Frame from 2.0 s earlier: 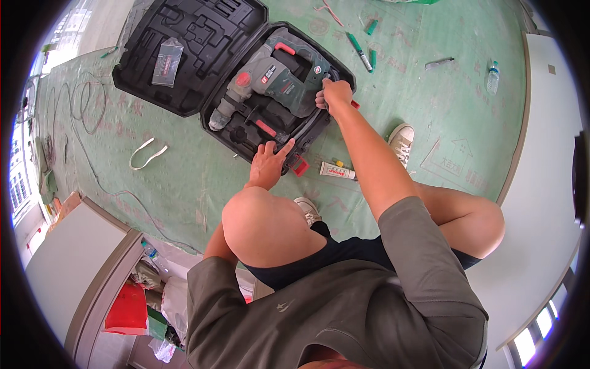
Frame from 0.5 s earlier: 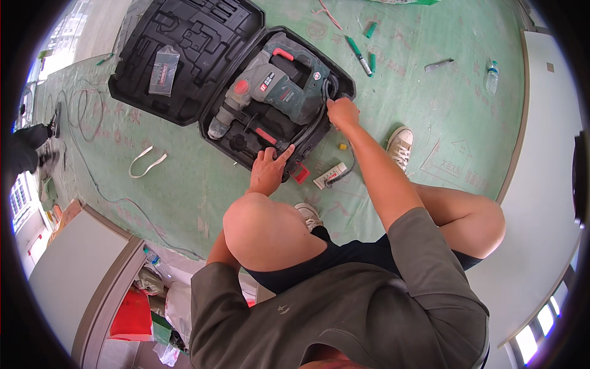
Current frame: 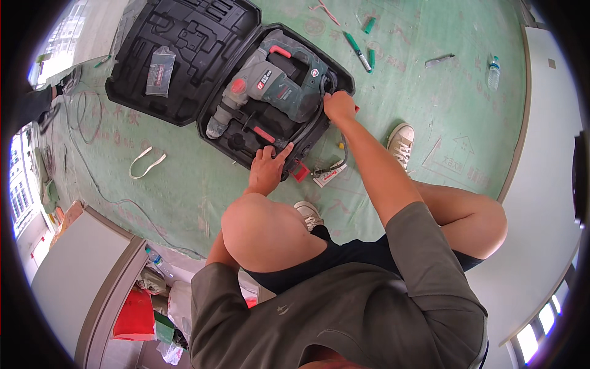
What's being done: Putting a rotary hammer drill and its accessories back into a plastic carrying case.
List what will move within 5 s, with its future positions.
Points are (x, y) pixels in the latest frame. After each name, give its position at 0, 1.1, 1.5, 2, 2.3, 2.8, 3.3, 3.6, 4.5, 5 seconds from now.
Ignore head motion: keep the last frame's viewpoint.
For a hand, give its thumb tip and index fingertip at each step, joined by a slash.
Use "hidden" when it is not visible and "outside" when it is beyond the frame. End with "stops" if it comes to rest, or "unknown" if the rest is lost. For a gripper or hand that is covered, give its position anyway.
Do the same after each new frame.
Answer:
grey power cord with plug: (315, 120) (307, 134) (303, 139) (301, 137) (303, 133) (303, 130) (308, 125) (311, 121) (305, 129) (306, 127)
white grease tube: (329, 174) (329, 174) (329, 174) (329, 174) (329, 174) (329, 174) (329, 174) (329, 174) (327, 176) (299, 147)
left hand: (279, 164)/(291, 145) (280, 170)/(274, 150) (271, 177)/(271, 166) (274, 177)/(272, 166) (276, 174)/(269, 159) (275, 172)/(275, 154) (276, 169)/(275, 154) (277, 170)/(279, 154) (273, 171)/(280, 155) unknown
right hand: (324, 91)/(332, 104) (318, 138)/(312, 148) (302, 150)/(304, 159) (298, 149)/(296, 156) (286, 151)/(291, 161) (291, 157)/(294, 149) (291, 153)/(293, 144) (291, 147)/(295, 139) (330, 161)/(343, 169) (296, 142)/(309, 136)

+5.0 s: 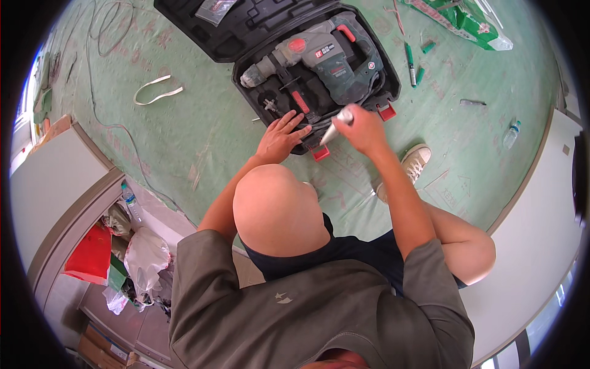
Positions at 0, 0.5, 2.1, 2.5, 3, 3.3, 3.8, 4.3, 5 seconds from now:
grey power cord with plug: (343, 112) (345, 111) hidden (330, 121) (354, 108) (347, 112) (343, 117) stops
white grease tube: (336, 127) (316, 85) stops
green marker pen: (410, 65) (410, 65) (368, 79) (330, 100) (310, 93) (284, 100) stops
right hand: (334, 121)/(347, 121) (324, 134)/(326, 114) (369, 92)/(361, 88) (335, 114)/(338, 111) (315, 108)/(321, 104) (302, 113)/(306, 107) (310, 138)/(308, 125) (307, 137)/(304, 125) (304, 140)/(301, 127)

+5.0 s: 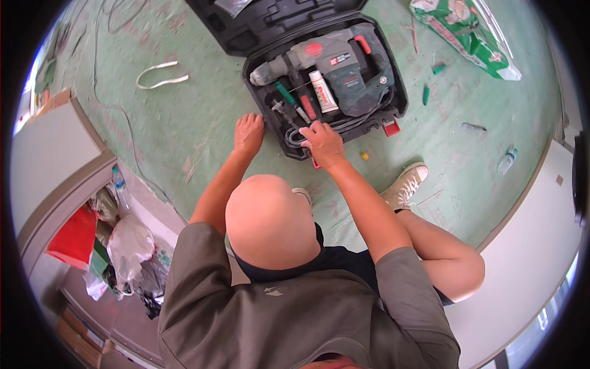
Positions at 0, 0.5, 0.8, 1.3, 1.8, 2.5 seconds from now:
left hand: (260, 128)/(259, 120) (266, 123)/(266, 118) (276, 123)/(273, 118) (291, 143)/(295, 124) stops
right hand: (304, 145)/(303, 132) (306, 145)/(305, 131) (304, 145)/(306, 134) (304, 142)/(304, 133) (306, 141)/(306, 131) (451, 166)/(452, 154)

